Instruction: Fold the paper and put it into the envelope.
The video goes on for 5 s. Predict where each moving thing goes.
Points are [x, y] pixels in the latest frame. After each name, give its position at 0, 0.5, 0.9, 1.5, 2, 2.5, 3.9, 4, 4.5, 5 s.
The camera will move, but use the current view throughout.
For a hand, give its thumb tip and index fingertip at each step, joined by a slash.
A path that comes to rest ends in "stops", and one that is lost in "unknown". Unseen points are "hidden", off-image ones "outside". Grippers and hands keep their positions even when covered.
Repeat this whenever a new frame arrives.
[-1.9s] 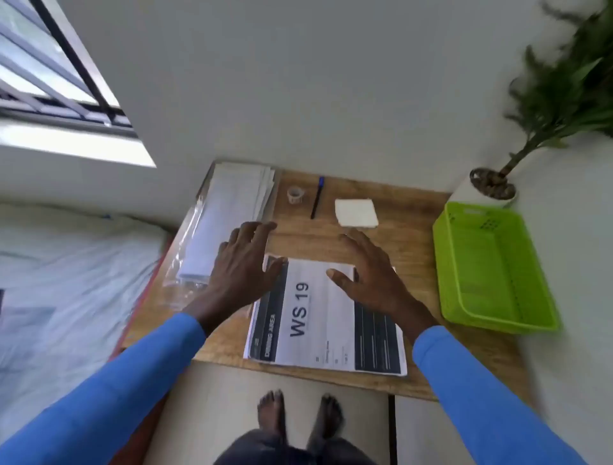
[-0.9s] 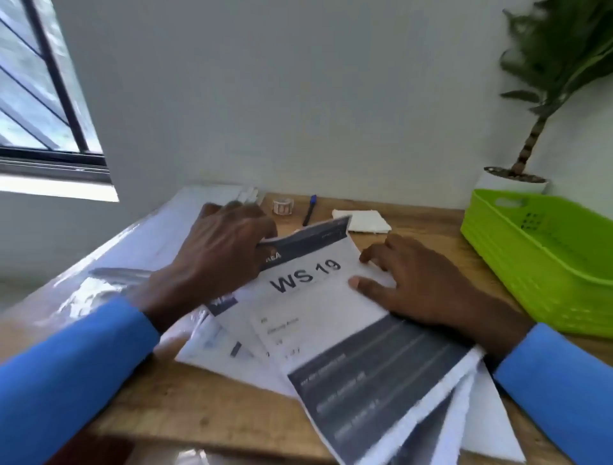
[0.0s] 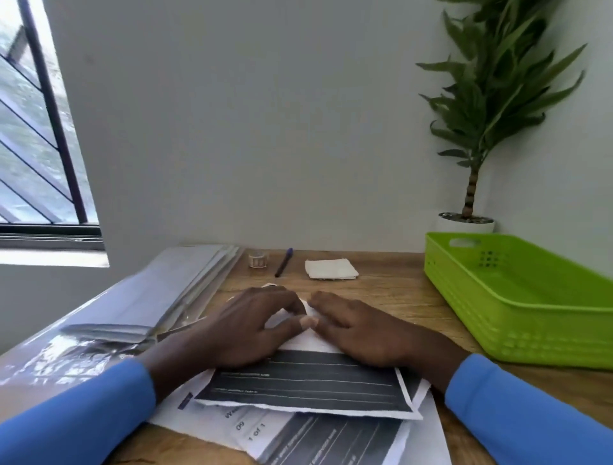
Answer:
printed paper sheet WS 19: [311, 360] [317, 357] [318, 356] [318, 293] [315, 314] [324, 315] [309, 309] stops
white envelope: [148, 288] [148, 288] [148, 288] [148, 288] [148, 288] [148, 288] [220, 194] [249, 191] [336, 255] [339, 268]
left hand: [310, 320]/[305, 316] [326, 311]/[313, 307] [329, 325]/[321, 299] [301, 289]/[308, 263] [329, 318]/[329, 302] [321, 328]/[315, 287] [210, 169]/[208, 178] [231, 150]/[232, 159] [311, 254]/[312, 242] [269, 231]/[275, 224]
right hand: [309, 319]/[305, 296] [335, 318]/[352, 287] [339, 328]/[353, 306] [348, 286]/[343, 268] [329, 303]/[321, 282] [334, 324]/[353, 287] [334, 276]/[331, 262] [341, 261]/[341, 243] [375, 239]/[368, 223] [395, 246]/[369, 225]

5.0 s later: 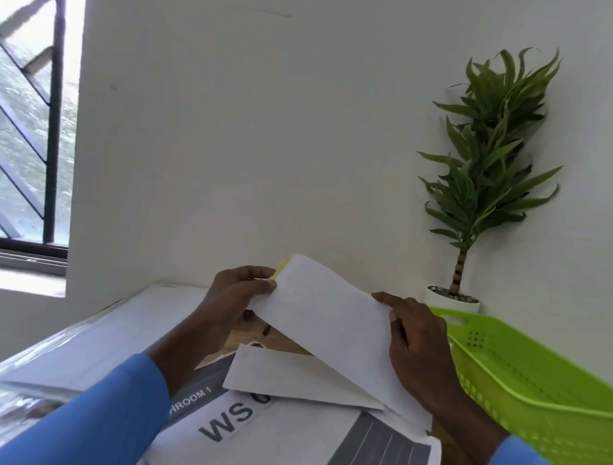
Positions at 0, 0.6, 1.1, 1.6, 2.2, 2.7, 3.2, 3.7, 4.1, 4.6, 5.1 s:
printed paper sheet WS 19: [292, 377] [292, 377] [292, 377] [292, 377] [292, 377] [292, 377] [292, 377] [292, 377] [292, 377] [292, 377] [313, 366]
white envelope: [340, 336] [319, 294] [382, 325] [385, 295] [408, 306] [379, 329] [367, 327] [364, 328] [363, 329] [428, 306] [427, 306]
left hand: [272, 286]/[279, 280] [279, 289]/[287, 280] [333, 355]/[346, 338] [317, 335]/[328, 321] [363, 363]/[363, 306] [362, 388]/[368, 353] [385, 447]/[377, 327] [390, 449]/[376, 352] [388, 446]/[378, 362] [349, 344]/[345, 339] [325, 365]/[313, 344]
right hand: [400, 319]/[375, 294] [355, 304]/[348, 334] [437, 276]/[391, 279] [408, 249]/[386, 247] [435, 275]/[403, 285] [393, 288]/[368, 292] [396, 283]/[357, 286] [389, 287]/[345, 292] [389, 289]/[351, 283] [448, 271]/[428, 276] [445, 276]/[413, 278]

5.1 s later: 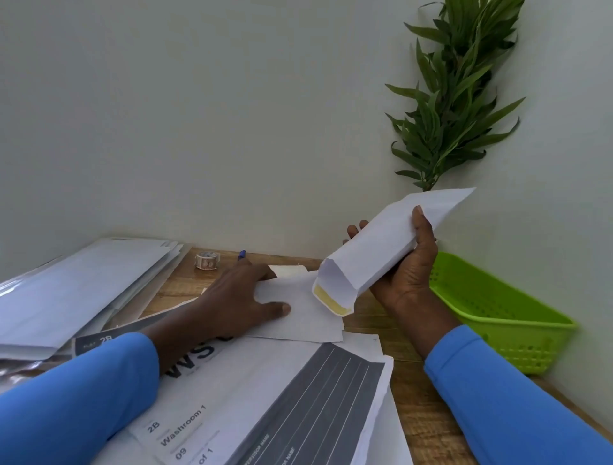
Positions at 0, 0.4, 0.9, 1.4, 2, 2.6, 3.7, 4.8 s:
printed paper sheet WS 19: [278, 307] [245, 249] [279, 310] [267, 305] [266, 301] [273, 334] [275, 344] [283, 346]
white envelope: [385, 240] [393, 240] [381, 241] [386, 232] [392, 229] [387, 228] [368, 242] [371, 243]
left hand: [288, 304]/[276, 285] [239, 231]/[244, 244] [289, 275]/[272, 301] [276, 265]/[265, 289] [266, 267]/[267, 286] [298, 265]/[307, 289] [297, 261]/[293, 292] [300, 275]/[315, 259]
right hand: [405, 211]/[375, 217] [428, 211]/[396, 215] [408, 214]/[370, 215] [405, 213]/[379, 210] [413, 209]/[389, 204] [388, 212]/[373, 207] [369, 225]/[348, 221] [370, 225]/[346, 227]

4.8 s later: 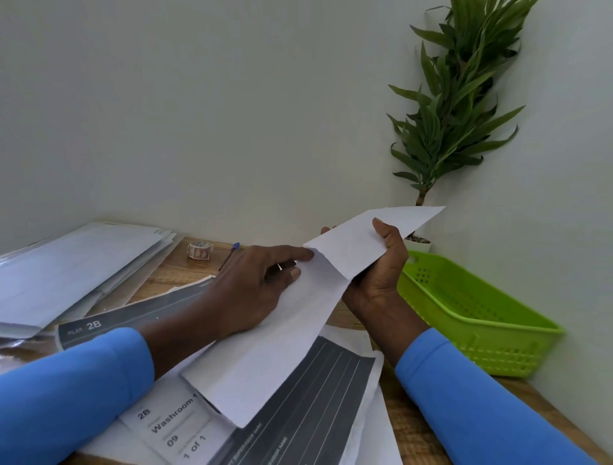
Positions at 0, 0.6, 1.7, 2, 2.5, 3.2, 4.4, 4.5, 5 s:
printed paper sheet WS 19: [273, 336] [284, 312] [316, 274] [300, 281] [288, 299] hidden hidden hidden hidden
white envelope: [366, 240] [364, 233] [358, 243] [342, 248] [324, 256] [302, 276] [325, 240] [324, 241] [331, 231]
left hand: [294, 267]/[310, 253] [293, 248]/[281, 266] [304, 280]/[298, 277] [310, 272]/[288, 262] [293, 252]/[286, 262] [288, 234]/[288, 218] [268, 267]/[261, 258] [264, 262]/[253, 249] [264, 249]/[266, 244]
right hand: [366, 222]/[342, 223] [365, 218]/[340, 216] [365, 221]/[340, 226] [346, 224]/[313, 232] [330, 232]/[300, 241] [306, 256]/[301, 251] [318, 242]/[323, 234] [297, 258]/[307, 242] [301, 250]/[309, 233]

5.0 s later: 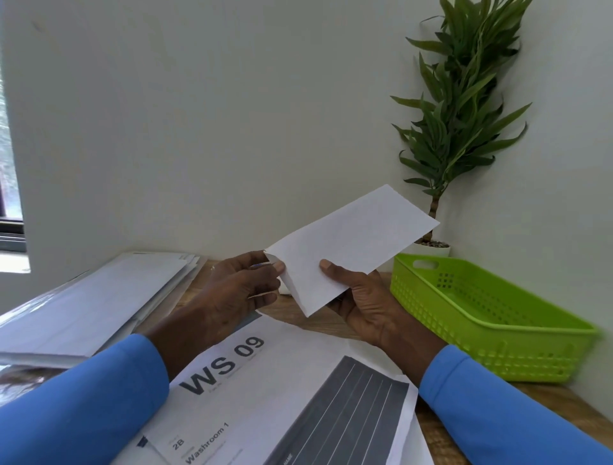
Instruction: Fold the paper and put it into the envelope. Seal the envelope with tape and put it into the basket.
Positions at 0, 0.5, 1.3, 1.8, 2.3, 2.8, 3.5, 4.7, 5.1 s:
white envelope: [347, 244] [345, 249] [339, 240] [334, 221] [286, 339] [277, 344] stops
small tape roll: [223, 274] [223, 274] [223, 274] [223, 274] [223, 274] [232, 276] [269, 260] [276, 281] [232, 270]
left hand: [283, 269]/[285, 262] [284, 271]/[282, 270] [259, 249]/[267, 273] [253, 246]/[243, 250] [218, 372]/[216, 350] [229, 278]/[230, 278] [270, 264]/[264, 269] [272, 292]/[268, 287] [235, 266]/[226, 258]
right hand: [319, 267]/[325, 248] [295, 291]/[297, 263] [287, 310]/[285, 281] [331, 276]/[319, 270] [331, 303]/[331, 297] [308, 315]/[303, 309] [307, 292]/[301, 277] [322, 277]/[319, 275] [310, 281]/[315, 282]

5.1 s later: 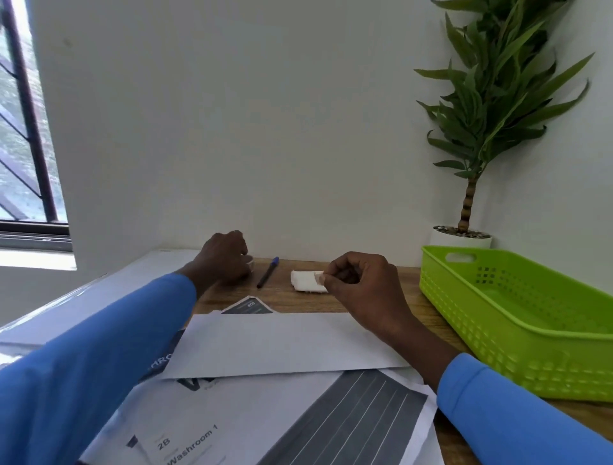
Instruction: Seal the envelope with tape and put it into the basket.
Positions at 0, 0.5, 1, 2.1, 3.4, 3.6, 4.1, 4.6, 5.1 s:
white envelope: [285, 343] [285, 343] [301, 346] [296, 348] [292, 349] stops
small piece of tape: [320, 278] [330, 277] [363, 314] [361, 320] [354, 322] stops
left hand: [251, 262]/[243, 254] [280, 242]/[270, 232] [324, 305]/[329, 301] [329, 314]/[334, 303] stops
right hand: [322, 277]/[326, 278] [328, 272]/[332, 273] [359, 311]/[358, 310] [362, 317]/[360, 310] [356, 319]/[351, 314] [354, 321]/[350, 317] [363, 318]/[357, 313] [364, 315]/[362, 321] [363, 316]/[355, 311]

